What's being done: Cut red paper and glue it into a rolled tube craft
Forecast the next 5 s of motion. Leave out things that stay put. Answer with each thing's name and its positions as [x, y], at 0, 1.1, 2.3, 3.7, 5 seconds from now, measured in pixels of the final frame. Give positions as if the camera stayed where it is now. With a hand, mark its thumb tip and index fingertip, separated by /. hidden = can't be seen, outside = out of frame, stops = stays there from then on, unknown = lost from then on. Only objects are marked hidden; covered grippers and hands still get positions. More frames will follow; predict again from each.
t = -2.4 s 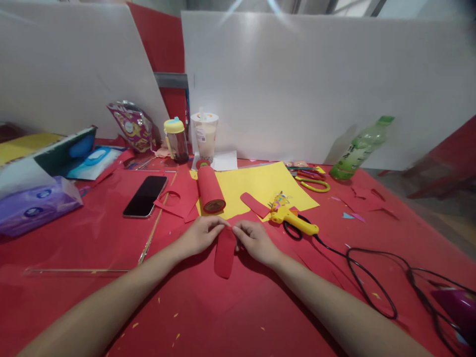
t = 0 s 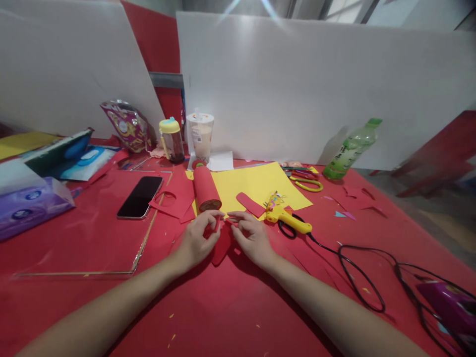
red paper piece with attached strip: [222, 241] [214, 227] [227, 234] [208, 215] [213, 225]
yellow hot glue gun: [286, 218] [277, 212] [254, 207] [267, 191] [268, 220]
left hand: [216, 227]/[211, 233] [219, 232]/[213, 225] [224, 240]/[223, 238] [217, 219]/[213, 205] [222, 233]/[223, 216]
right hand: [233, 226]/[241, 239] [287, 225]/[284, 216] [234, 231]/[243, 216] [259, 215]/[251, 205] [290, 246]/[282, 248]

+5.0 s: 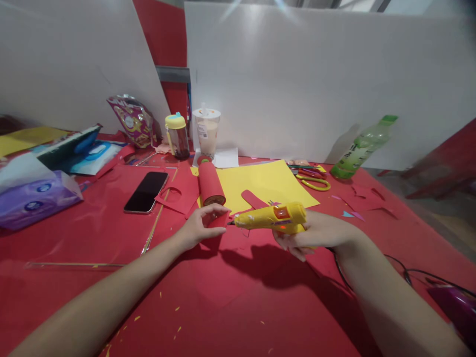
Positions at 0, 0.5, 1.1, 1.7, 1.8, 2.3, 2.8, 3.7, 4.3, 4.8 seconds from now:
right hand: [298, 245]/[289, 246] [294, 246]/[289, 247] [293, 246]/[290, 249] [292, 245]/[291, 246] [290, 246]/[291, 246] [287, 245]/[291, 245] [290, 245]/[291, 245] [285, 242]/[294, 245] [288, 239]/[291, 241] [287, 239]/[294, 243]

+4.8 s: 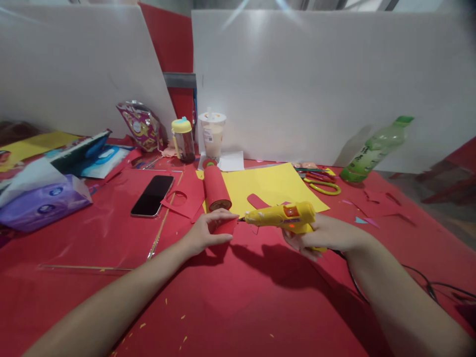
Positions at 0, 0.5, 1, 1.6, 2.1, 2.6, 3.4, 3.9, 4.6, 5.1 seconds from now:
rounded red paper strip: [259, 203] [259, 203] [259, 203] [259, 203] [267, 202] [268, 201] [273, 199] [272, 199] [269, 197] [250, 211]
yellow hot glue gun: [286, 216] [284, 214] [297, 199] [302, 210] [316, 219] stops
right hand: [298, 247]/[304, 252] [298, 245]/[303, 249] [301, 216]/[297, 213] [301, 214]/[303, 205] [277, 217]/[272, 223] [275, 219]/[268, 222] [272, 218]/[266, 220] [271, 217]/[264, 219] [268, 211]/[261, 215] [261, 199]/[255, 195]

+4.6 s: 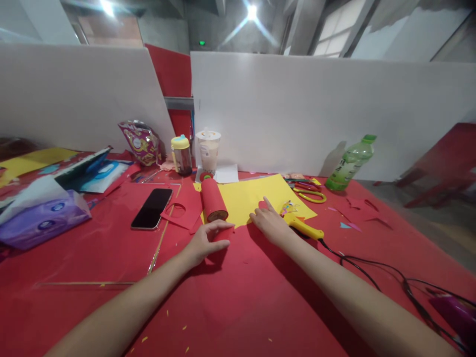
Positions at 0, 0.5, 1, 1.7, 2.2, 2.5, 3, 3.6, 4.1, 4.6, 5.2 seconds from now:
red paper piece with attached strip: [223, 235] [220, 233] [226, 240] [225, 239] [216, 226] [214, 223] [223, 228] [232, 228] [229, 235] [229, 233] [228, 224]
rounded red paper strip: [263, 207] [246, 221] [245, 228] [245, 229] [251, 214] [247, 230] [265, 217] stops
left hand: [231, 243]/[233, 228] [231, 241]/[232, 224] [233, 252]/[238, 231] [233, 250]/[235, 230] [223, 232]/[223, 215] [223, 229]/[221, 214] [227, 238]/[227, 222] [230, 241]/[231, 224] [229, 236]/[228, 221] [229, 235]/[228, 222] [230, 232]/[225, 215]
right hand: [262, 221]/[256, 224] [255, 209]/[250, 205] [240, 224]/[238, 216] [243, 227]/[241, 221] [259, 211]/[257, 209] [241, 235]/[241, 228] [240, 224]/[239, 228] [240, 218]/[246, 222] [240, 219]/[244, 220] [236, 229]/[242, 219] [235, 229]/[244, 219]

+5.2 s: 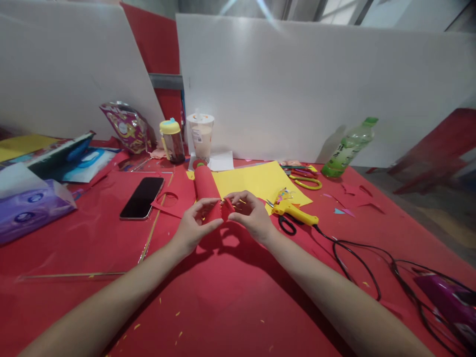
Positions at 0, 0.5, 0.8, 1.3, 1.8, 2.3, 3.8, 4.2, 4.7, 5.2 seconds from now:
right hand: [227, 216]/[237, 205] [225, 220]/[236, 211] [226, 219]/[234, 214] [224, 219]/[232, 214] [224, 220]/[232, 216] [224, 222]/[230, 216] [225, 220]/[229, 211] [224, 220]/[227, 215] stops

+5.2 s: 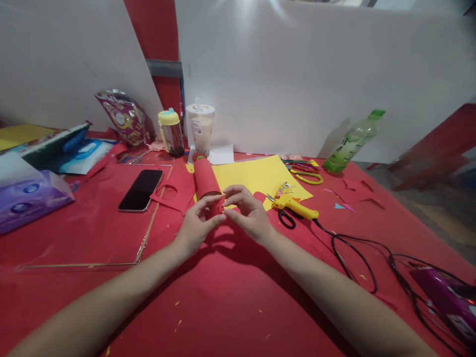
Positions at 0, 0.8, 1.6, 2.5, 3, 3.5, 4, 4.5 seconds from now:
red paper piece with attached strip: [217, 207] [218, 208] [217, 208] [221, 213] [222, 214] [227, 208] [223, 201] [219, 200]
left hand: [226, 214]/[222, 198] [226, 215]/[221, 200] [228, 217]/[223, 199] [228, 225]/[230, 203] [228, 224]/[230, 204] [225, 217]/[224, 204] [211, 201]/[213, 208] [212, 202]/[210, 207]
right hand: [225, 210]/[225, 209] [229, 211]/[221, 215] [234, 211]/[222, 213] [231, 202]/[232, 206] [227, 206]/[231, 209] [230, 201]/[233, 203] [233, 196]/[232, 200] [228, 203]/[228, 208]

